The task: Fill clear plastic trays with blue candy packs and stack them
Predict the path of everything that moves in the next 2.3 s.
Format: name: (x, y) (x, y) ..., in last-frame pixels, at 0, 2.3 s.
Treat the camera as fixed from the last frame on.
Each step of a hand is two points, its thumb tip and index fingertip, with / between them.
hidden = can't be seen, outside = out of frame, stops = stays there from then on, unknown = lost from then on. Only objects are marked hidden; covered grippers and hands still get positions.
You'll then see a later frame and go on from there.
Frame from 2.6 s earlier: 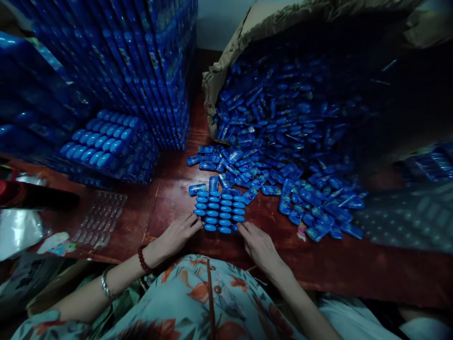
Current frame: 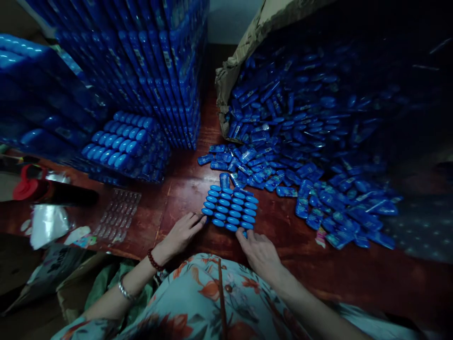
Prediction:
clear tray filled with blue candy packs: (230, 209) (99, 133)
right hand: (250, 241)/(239, 232) (92, 75)/(100, 88)

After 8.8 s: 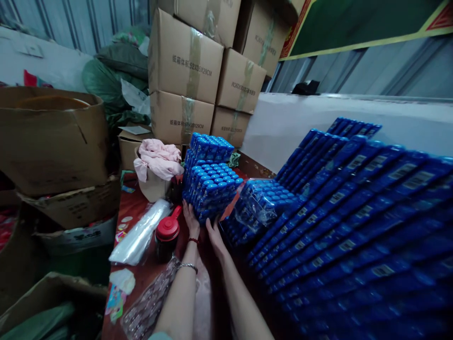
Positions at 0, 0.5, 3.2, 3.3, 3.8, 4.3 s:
clear tray filled with blue candy packs: (216, 177) (225, 177) (248, 171) stops
short stack of filled candy trays: (211, 195) (221, 194) (236, 187) stops
taller stack of filled candy trays: (207, 152) (207, 152) (216, 165) (217, 164) (228, 164) (233, 154)
left hand: (188, 205)/(185, 199) (201, 209)/(193, 203) (201, 200)/(202, 193) (203, 201)/(204, 196) (208, 204)/(209, 194) (183, 200)/(187, 194)
right hand: (208, 219)/(217, 212) (216, 244)/(221, 235) (205, 250)/(204, 250) stops

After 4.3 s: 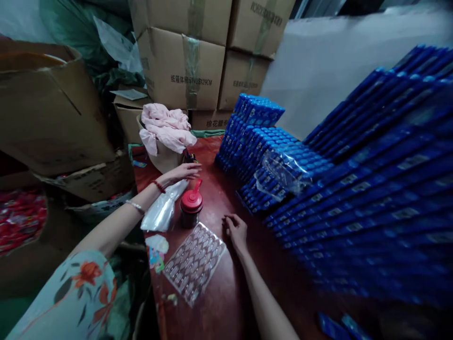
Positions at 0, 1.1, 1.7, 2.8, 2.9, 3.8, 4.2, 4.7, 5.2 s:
clear plastic tray: (195, 262) outside hidden hidden hidden hidden hidden hidden hidden
left hand: (200, 172)/(202, 166) outside outside outside outside outside outside outside outside
right hand: (228, 217)/(224, 216) outside outside outside outside outside outside outside outside

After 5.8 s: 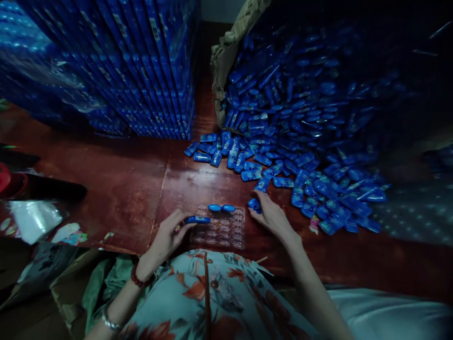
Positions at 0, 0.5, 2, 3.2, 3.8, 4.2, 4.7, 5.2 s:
clear plastic tray: (218, 228) (218, 228) (218, 228) (218, 228) (218, 228) (218, 228) (218, 228) (220, 208)
blue candy pack: (197, 220) (211, 215) (212, 196) stops
blue candy pack: (254, 205) (228, 217) (226, 197) stops
blue candy pack: hidden hidden (185, 194) hidden (212, 200) stops
blue candy pack: hidden (274, 218) (240, 219) (225, 202) stops
blue candy pack: hidden hidden hidden (248, 175) (248, 181) (198, 214) (211, 208) (200, 209)
blue candy pack: hidden hidden hidden (262, 189) (265, 217) (229, 214) (232, 214) (220, 209)
left hand: (192, 222)/(195, 217) (207, 223)/(215, 220) (183, 197)/(182, 194) (231, 191)/(233, 187) (243, 179)/(248, 178) (197, 214)/(193, 209) (204, 214)/(214, 209) (194, 212)/(196, 209)
right hand: (253, 206)/(254, 194) (233, 223)/(226, 212) (246, 225)/(244, 215) (262, 194)/(259, 181) (263, 216)/(265, 209) (237, 216)/(225, 209) (231, 217)/(224, 205) (249, 218)/(248, 210)

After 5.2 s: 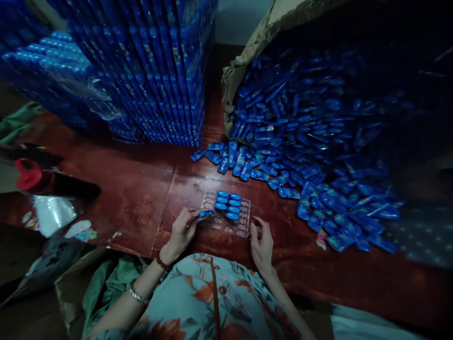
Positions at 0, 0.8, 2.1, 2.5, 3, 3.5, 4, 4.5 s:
clear plastic tray: (226, 213) (229, 215) (214, 208) stops
blue candy pack: (205, 214) (216, 211) (210, 208) stops
blue candy pack: hidden hidden (214, 157) (199, 178) (196, 216) (208, 217) (213, 218) (214, 210)
blue candy pack: hidden (249, 173) (256, 206) (231, 223) (222, 220) (222, 219) (221, 219) (223, 213)
left hand: (199, 217)/(202, 213) (211, 215)/(218, 216) (216, 157)/(215, 155) (199, 181)/(195, 182) (194, 219)/(195, 210) (203, 224)/(213, 218) (205, 221)/(214, 216) (206, 214)/(214, 208)
right hand: (254, 227)/(253, 218) (246, 178)/(249, 167) (260, 203)/(264, 199) (237, 228)/(232, 222) (231, 223)/(219, 218) (225, 224)/(217, 220) (226, 221)/(218, 212) (230, 217)/(223, 207)

